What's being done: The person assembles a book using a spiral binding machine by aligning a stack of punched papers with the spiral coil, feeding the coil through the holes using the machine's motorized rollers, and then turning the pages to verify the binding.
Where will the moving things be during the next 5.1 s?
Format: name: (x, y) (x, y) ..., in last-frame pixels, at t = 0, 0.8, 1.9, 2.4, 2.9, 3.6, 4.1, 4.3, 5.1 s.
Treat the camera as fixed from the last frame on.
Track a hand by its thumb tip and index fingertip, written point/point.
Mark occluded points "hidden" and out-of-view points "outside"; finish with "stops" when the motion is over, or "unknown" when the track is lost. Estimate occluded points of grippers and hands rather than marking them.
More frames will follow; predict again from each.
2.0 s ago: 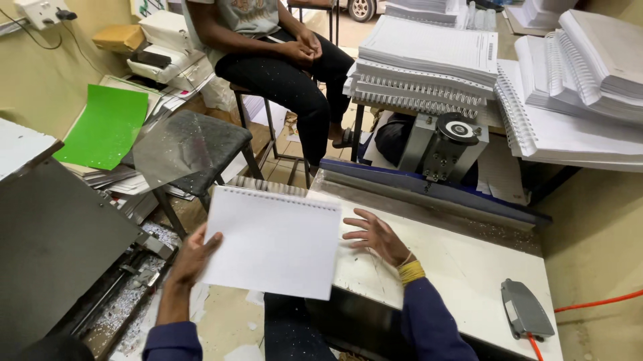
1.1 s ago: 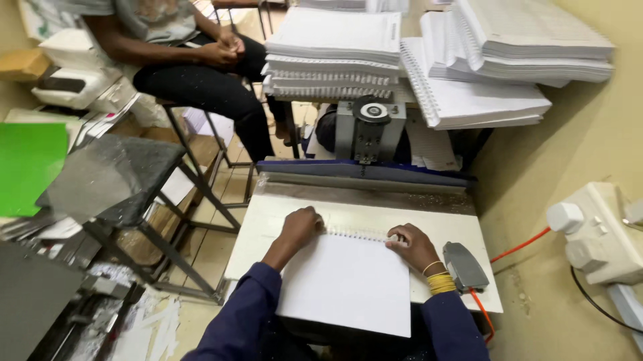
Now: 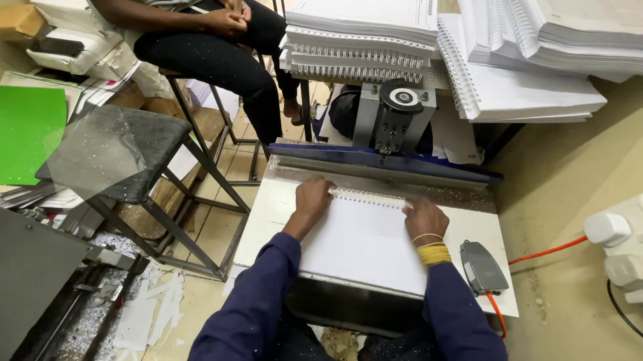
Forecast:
white spiral-bound book: (364, 241) (369, 211) (371, 209) (369, 208) stops
left hand: (335, 202)/(337, 193) (353, 191)/(349, 189) (355, 249)/(366, 237) (358, 247)/(366, 237) (356, 248)/(363, 238) (364, 249)/(362, 242) (364, 251)/(365, 245) (362, 250)/(365, 245) (339, 248)/(334, 238)
right hand: (406, 214)/(409, 213) (400, 191)/(402, 189) (394, 263)/(391, 242) (388, 256)/(389, 240) (390, 259)/(398, 243) (382, 261)/(387, 245) (380, 258)/(387, 244) (377, 258)/(384, 242) (374, 257)/(381, 241)

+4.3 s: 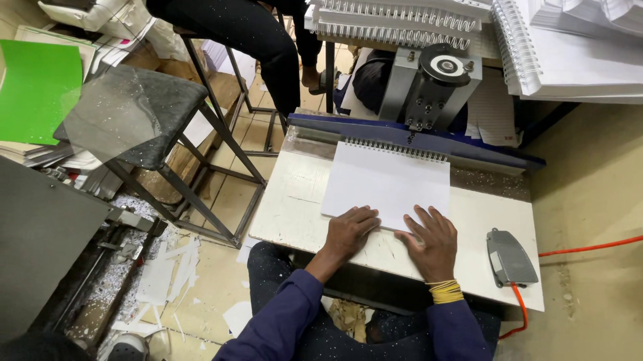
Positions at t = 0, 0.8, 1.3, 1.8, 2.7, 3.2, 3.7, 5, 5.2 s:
left hand: (381, 230)/(384, 226) (357, 228)/(353, 217) (349, 224)/(342, 212) (351, 223)/(346, 214) (352, 225)/(350, 219) (371, 230)/(374, 224) (375, 231)/(380, 222) (371, 230)/(381, 223) (381, 232)/(381, 219)
right hand: (396, 240)/(405, 224) (393, 238)/(401, 223) (393, 239)/(401, 223) (388, 240)/(394, 223) (400, 239)/(397, 225) (400, 238)/(398, 224) (399, 239)/(398, 226) (493, 241)/(500, 233) (464, 252)/(474, 237)

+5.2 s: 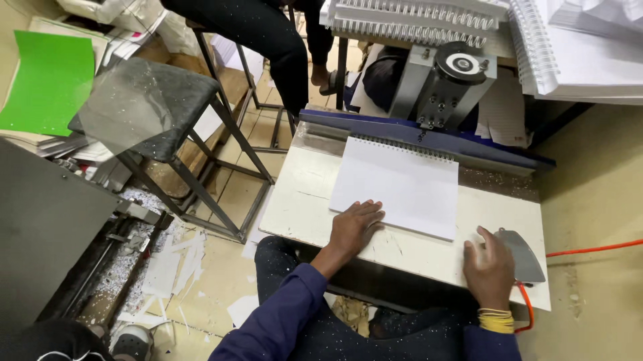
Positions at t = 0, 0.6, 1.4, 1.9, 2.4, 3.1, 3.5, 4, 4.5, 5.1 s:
white spiral-bound book: (396, 188) (391, 199) (398, 258) (412, 211) (409, 211) stops
left hand: (388, 229)/(388, 216) (347, 183)/(329, 174) (349, 211)/(325, 199) (357, 196)/(354, 185) (356, 198)/(355, 182) (360, 196)/(354, 179) stops
right hand: (470, 249)/(480, 235) (405, 290)/(433, 257) (459, 283)/(464, 275) (482, 228)/(481, 220) (489, 229)/(490, 210) (499, 227)/(491, 209) (498, 226)/(491, 209) (486, 224)/(487, 211) (473, 227)/(481, 210) (465, 227)/(475, 204)

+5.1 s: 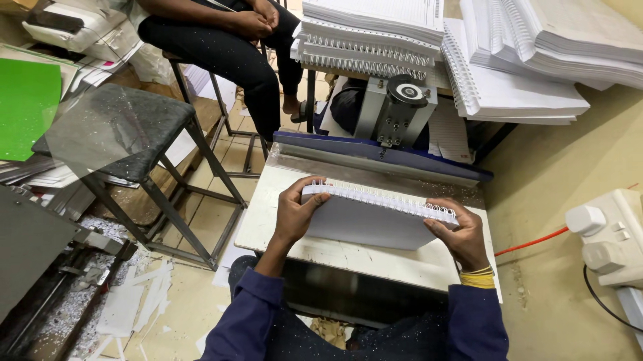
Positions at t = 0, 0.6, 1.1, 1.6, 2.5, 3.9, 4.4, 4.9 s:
white spiral-bound book: (374, 215) (375, 215) (365, 225) (354, 239) stops
left hand: (330, 203)/(324, 189) (331, 200)/(325, 187) (322, 254)/(314, 269) (359, 305)/(347, 312) (362, 302)/(366, 281) (367, 295)/(365, 273) (368, 299)/(365, 274) (375, 306)/(364, 275)
right hand: (424, 229)/(431, 209) (426, 226)/(436, 206) (430, 220)/(434, 207) (413, 274)/(405, 277) (403, 299)/(384, 301) (387, 310)/(378, 297) (386, 307)/(377, 293) (387, 307)/(379, 291)

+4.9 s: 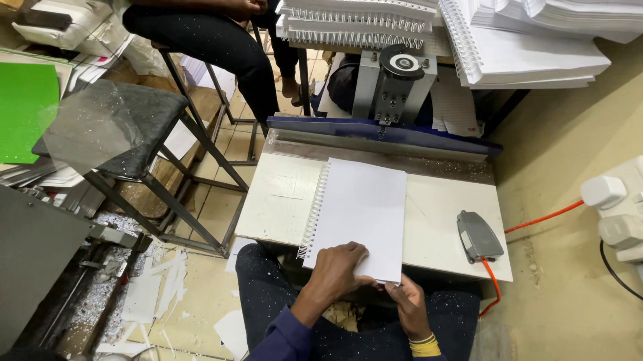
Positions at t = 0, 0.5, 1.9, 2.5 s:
white spiral-bound book: (357, 221) (355, 220) (445, 235) (364, 261)
left hand: (377, 289)/(365, 259) (307, 242)/(315, 253) (364, 282)/(351, 224) (343, 288)/(336, 277)
right hand: (390, 289)/(382, 273) (393, 289)/(383, 279) (458, 285)/(475, 256) (412, 306)/(402, 295)

